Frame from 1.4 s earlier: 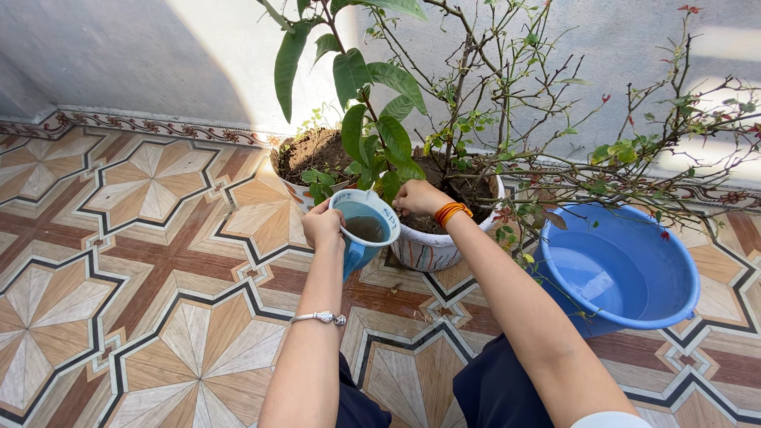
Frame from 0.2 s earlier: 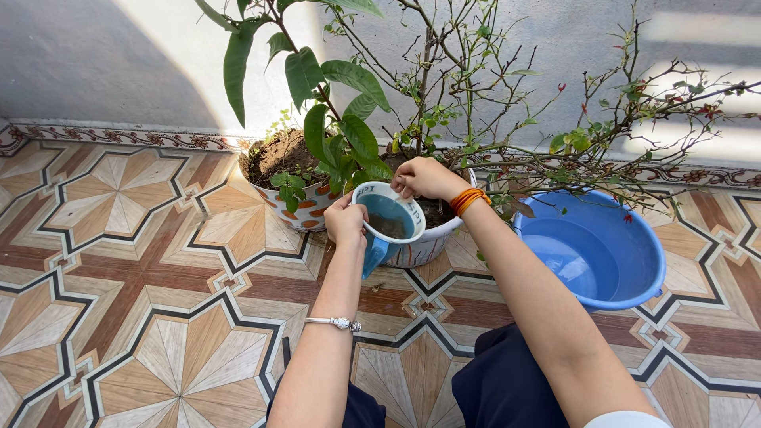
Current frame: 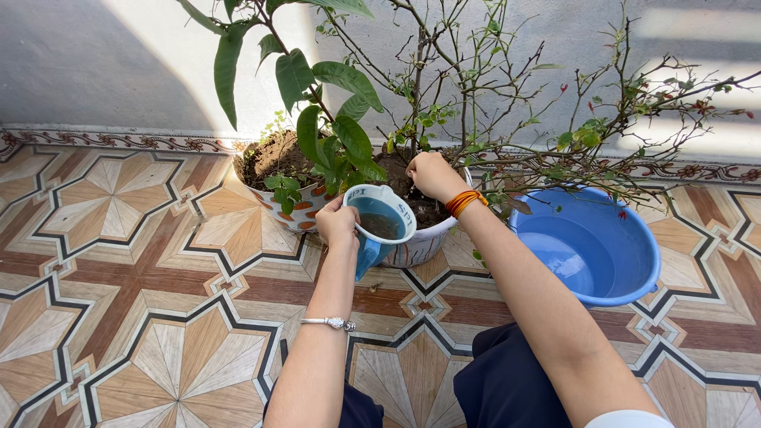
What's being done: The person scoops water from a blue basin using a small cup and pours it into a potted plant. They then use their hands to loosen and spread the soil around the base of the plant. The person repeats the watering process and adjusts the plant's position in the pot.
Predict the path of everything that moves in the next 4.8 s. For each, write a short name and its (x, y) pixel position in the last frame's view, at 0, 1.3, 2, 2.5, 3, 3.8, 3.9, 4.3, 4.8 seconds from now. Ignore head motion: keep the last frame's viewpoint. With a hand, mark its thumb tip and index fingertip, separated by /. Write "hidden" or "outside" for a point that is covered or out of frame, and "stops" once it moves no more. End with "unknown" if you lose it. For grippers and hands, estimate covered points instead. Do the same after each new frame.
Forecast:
small blue plastic cup: (377, 222) (379, 213) (365, 218) (368, 216) (378, 211) (364, 217) stops
left hand: (354, 217)/(347, 195) (356, 211)/(350, 187) (341, 210)/(333, 189) (344, 208)/(336, 188) (355, 208)/(346, 184) (340, 210)/(332, 187) stops
right hand: (411, 173)/(408, 174) (358, 220)/(363, 229) (410, 178)/(401, 178) (372, 198)/(376, 192) (362, 216)/(362, 220) (392, 172)/(381, 174) (400, 172)/(388, 173) (403, 174)/(399, 177) (384, 174)/(390, 171)

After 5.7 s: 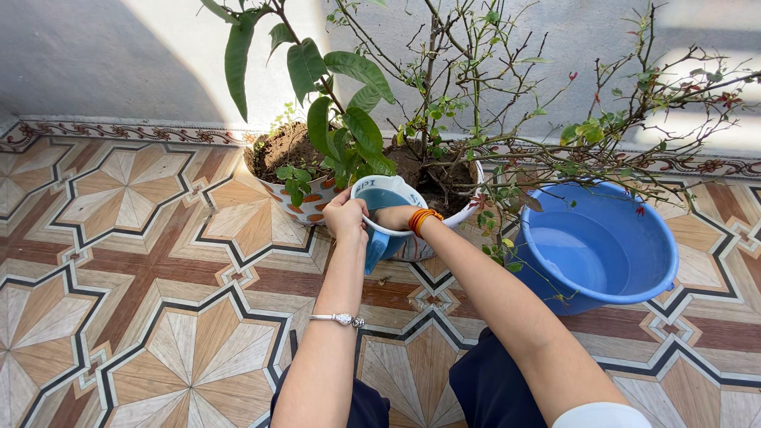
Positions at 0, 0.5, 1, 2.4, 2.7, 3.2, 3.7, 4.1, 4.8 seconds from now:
small blue plastic cup: (386, 212) (372, 214) (370, 213) (371, 215) (369, 216) (373, 215) (383, 209) (373, 215) (367, 217)
left hand: (362, 208)/(355, 187) (348, 208)/(340, 187) (345, 207)/(338, 186) (346, 209)/(340, 186) (344, 209)/(338, 187) (353, 206)/(346, 183) (360, 206)/(354, 181) (347, 207)/(340, 184) (343, 208)/(337, 187)
right hand: (369, 225)/(378, 228) (404, 176)/(405, 172) (404, 176)/(402, 173) (407, 178)/(401, 175) (412, 172)/(409, 170) (369, 216)/(371, 211) (367, 213)/(374, 221) (394, 186)/(386, 182) (409, 175)/(403, 175)

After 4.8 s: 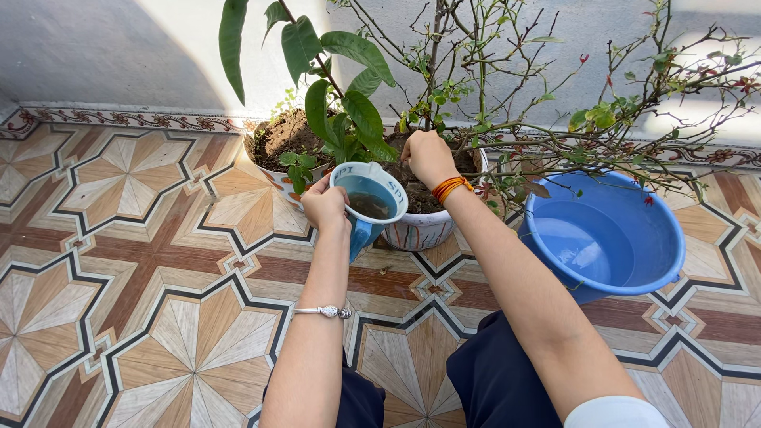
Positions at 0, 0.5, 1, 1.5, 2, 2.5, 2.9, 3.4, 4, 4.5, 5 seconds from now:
right hand: (410, 158)/(404, 159) (365, 217)/(362, 214) (362, 193)/(361, 199) (424, 155)/(416, 156) (392, 158)/(392, 154) (369, 210)/(372, 211) (373, 189)/(366, 194) (417, 162)/(409, 155) (368, 201)/(374, 196) (366, 205)/(367, 207) (417, 162)/(409, 156)

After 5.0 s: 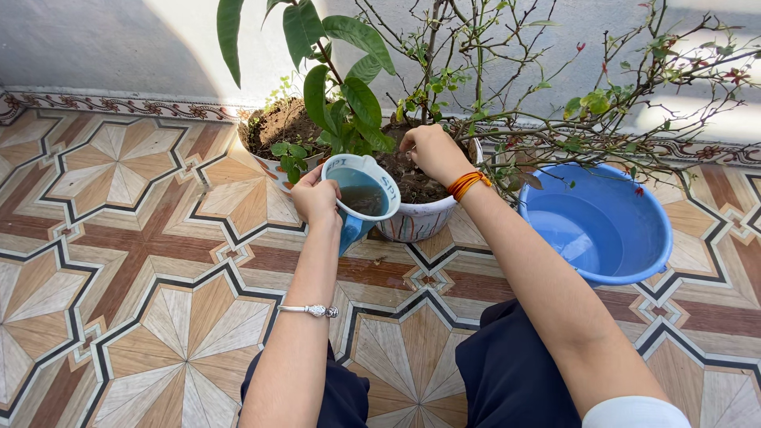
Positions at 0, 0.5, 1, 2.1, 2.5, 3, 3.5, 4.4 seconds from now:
small blue plastic cup: (360, 196) (356, 219) (369, 271) (384, 265) stops
left hand: (336, 188)/(328, 165) (328, 213)/(320, 189) (351, 279)/(339, 258) (362, 258)/(346, 254) (405, 222)/(395, 194) (405, 226)/(393, 204) stops
right hand: (413, 155)/(405, 149) (410, 169)/(398, 164) (420, 194)/(404, 189) (410, 207)/(416, 191) (407, 205)/(411, 195) (405, 196)/(417, 183) (403, 197)/(416, 188) (391, 193)/(391, 184)

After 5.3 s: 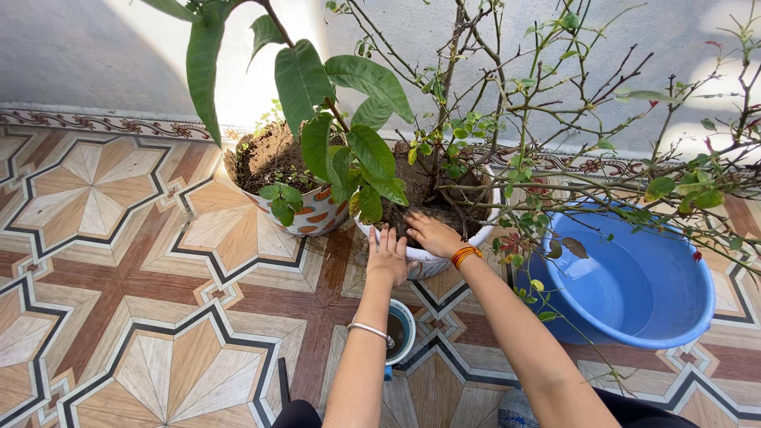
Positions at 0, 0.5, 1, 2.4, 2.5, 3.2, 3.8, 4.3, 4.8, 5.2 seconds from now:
left hand: (416, 262)/(402, 235) (418, 264)/(402, 235) (418, 266)/(402, 234) (416, 267)/(402, 232) (417, 269)/(402, 233) (420, 241)/(375, 249) (426, 249)/(382, 256) (426, 248)/(383, 253) (423, 248)/(381, 252) (414, 250)/(382, 247)
right hand: (410, 235)/(407, 223) (438, 223)/(445, 218) (432, 220)/(458, 210) (408, 227)/(406, 220) (413, 225)/(413, 215) (467, 233)/(485, 228) (480, 211)/(484, 222) (482, 218)/(489, 224) (483, 223)/(497, 230) (475, 245)/(484, 256)

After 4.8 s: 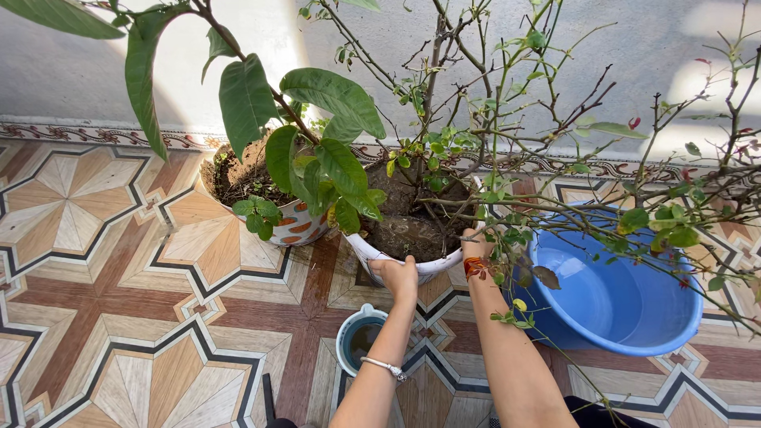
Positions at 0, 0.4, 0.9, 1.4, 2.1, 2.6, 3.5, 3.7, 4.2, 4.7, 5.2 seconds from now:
white pot with thorny rose plant: (414, 220) (416, 227) (412, 222) (404, 220) (412, 223) (415, 221) (409, 216) (405, 210) (395, 209) (410, 218) (410, 215)
left hand: (411, 257)/(368, 262) (401, 260)/(369, 257) (385, 251)/(358, 247) (380, 244)/(367, 257) (386, 261)/(355, 259) (387, 261)/(359, 259) (370, 234)/(342, 224) (385, 240)/(378, 238) (405, 246)/(403, 234) (428, 270)/(420, 254) (432, 279)/(425, 264)
right hand: (473, 229)/(487, 236) (464, 252)/(474, 262) (434, 264)/(437, 270) (466, 326)/(468, 309) (487, 247)/(489, 244) (480, 240)/(484, 240) (449, 270)/(456, 267) (474, 288)/(465, 291) (483, 258)/(481, 248) (473, 206)/(469, 213) (463, 206)/(463, 219)

